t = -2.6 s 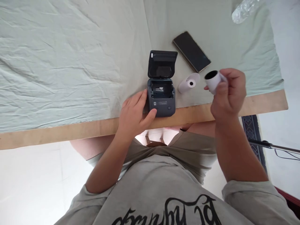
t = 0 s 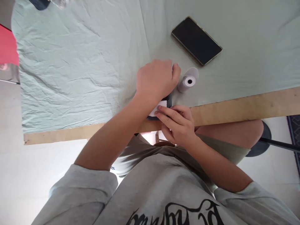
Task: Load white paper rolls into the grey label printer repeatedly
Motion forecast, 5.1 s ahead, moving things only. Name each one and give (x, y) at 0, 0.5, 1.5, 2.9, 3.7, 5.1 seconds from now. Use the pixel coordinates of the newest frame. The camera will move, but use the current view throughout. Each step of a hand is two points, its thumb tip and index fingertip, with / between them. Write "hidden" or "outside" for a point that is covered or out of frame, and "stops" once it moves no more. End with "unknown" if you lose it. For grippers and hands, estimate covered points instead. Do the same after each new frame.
white paper roll with wide black core: (159, 108) (158, 109) (156, 109) (156, 108) (156, 108) (159, 96)
left hand: (174, 63)/(167, 80) (176, 65)/(168, 83) (175, 61)/(168, 64) (157, 124)/(141, 93) (155, 122)/(139, 91) (152, 118)/(146, 97)
right hand: (165, 120)/(154, 115) (167, 120)/(153, 115) (166, 120)/(154, 116) (159, 120)/(166, 94) (159, 123)/(170, 94) (154, 95)/(154, 86)

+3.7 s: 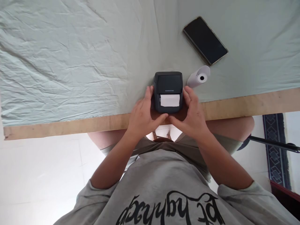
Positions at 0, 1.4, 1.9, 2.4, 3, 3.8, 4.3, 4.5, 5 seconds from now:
white paper roll with wide black core: (170, 100) (170, 90) (267, 89) (235, 77) (224, 78) stops
white paper roll with narrow core: (198, 77) (198, 77) (198, 77) (198, 77) (198, 77) (190, 85) (188, 88) stops
left hand: (168, 114)/(152, 83) (164, 111)/(157, 90) (156, 114)/(158, 90) (156, 113)/(158, 90) (156, 112)/(158, 90) (157, 111)/(157, 89) stops
right hand: (169, 117)/(183, 88) (163, 89)/(164, 80) (270, 87)/(231, 74) (216, 84)/(225, 78) (201, 93)/(208, 81) (186, 95)/(185, 80) (183, 97)/(182, 81) (183, 99)/(182, 81) (185, 98)/(183, 79)

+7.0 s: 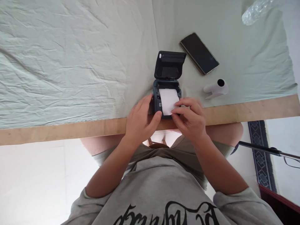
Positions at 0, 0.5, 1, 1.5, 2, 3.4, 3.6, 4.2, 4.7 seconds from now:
white paper roll with narrow core: (169, 100) (169, 106) (169, 106) (169, 106) (169, 106) (169, 106) (168, 96) (190, 79) hidden
left hand: (161, 110)/(154, 95) (165, 110)/(153, 92) (166, 111)/(155, 88) (166, 112)/(162, 95) (168, 116)/(155, 90) (163, 111)/(152, 92) (162, 111)/(152, 93) (161, 114)/(152, 94) (160, 110)/(152, 93)
right hand: (173, 111)/(171, 114) (180, 89)/(187, 66) (176, 90)/(180, 76) (171, 93)/(167, 81) (177, 87)/(174, 77) (179, 81)/(180, 78) (171, 89)/(168, 88) (195, 90)/(198, 76) unknown

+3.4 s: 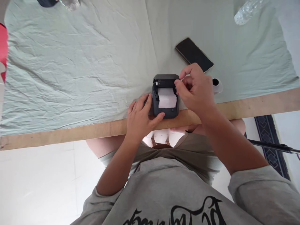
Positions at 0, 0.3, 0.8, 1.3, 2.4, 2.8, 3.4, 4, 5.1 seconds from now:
white paper roll with wide black core: (216, 86) (216, 86) (216, 86) (216, 86) (197, 92) (202, 93) (199, 92) (212, 91) (181, 90)
white paper roll with narrow core: (167, 97) (166, 97) (182, 82) hidden (235, 84) stops
right hand: (175, 84)/(175, 81) (168, 91)/(166, 90) (188, 91)/(189, 78) unknown

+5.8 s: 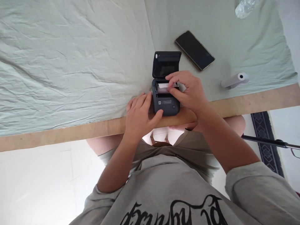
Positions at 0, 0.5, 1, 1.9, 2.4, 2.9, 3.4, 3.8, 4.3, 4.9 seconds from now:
white paper roll with wide black core: (165, 88) (167, 95) (169, 101) (169, 101) (169, 101) (169, 101) (169, 101) (169, 101) (169, 101) (167, 95)
left hand: (160, 109)/(152, 93) (163, 100)/(152, 86) (165, 101)/(150, 82) (159, 94)/(149, 83) (160, 99)/(153, 86) (166, 117)/(150, 90) (166, 116)/(150, 89) (166, 117)/(152, 90) (164, 109)/(151, 92) (164, 110)/(153, 94)
right hand: (169, 88)/(168, 90) (172, 107)/(169, 106) (180, 71)/(184, 52) (169, 90)/(167, 78) (177, 87)/(169, 77) (181, 85)/(172, 79) (176, 91)/(171, 79) (174, 95)/(170, 78) (171, 96)/(173, 79) (170, 86)/(170, 86)

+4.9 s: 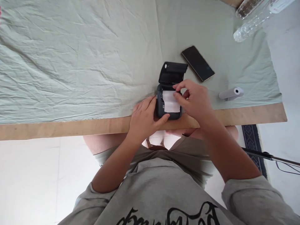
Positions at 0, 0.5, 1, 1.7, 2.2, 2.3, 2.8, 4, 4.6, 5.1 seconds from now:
white paper roll with wide black core: (171, 100) (172, 97) (212, 88) (210, 89) stops
white paper roll with narrow core: (231, 93) (231, 93) (231, 93) (231, 93) (230, 93) (231, 93) (227, 92) (185, 91) (168, 93) (170, 91)
left hand: (166, 114)/(157, 98) (162, 110)/(158, 97) (162, 109)/(157, 97) (162, 109)/(156, 97) (163, 108)/(157, 97) (163, 108)/(157, 96) (163, 108)/(159, 96) (163, 110)/(157, 98) stops
right hand: (175, 92)/(174, 92) (173, 97)/(168, 91) (202, 88)/(203, 91) (228, 94)/(246, 78) (221, 93)/(237, 83) (221, 93)/(237, 84) (221, 96)/(227, 87) (184, 95)/(185, 92) (172, 95)/(171, 98) (174, 93)/(170, 88)

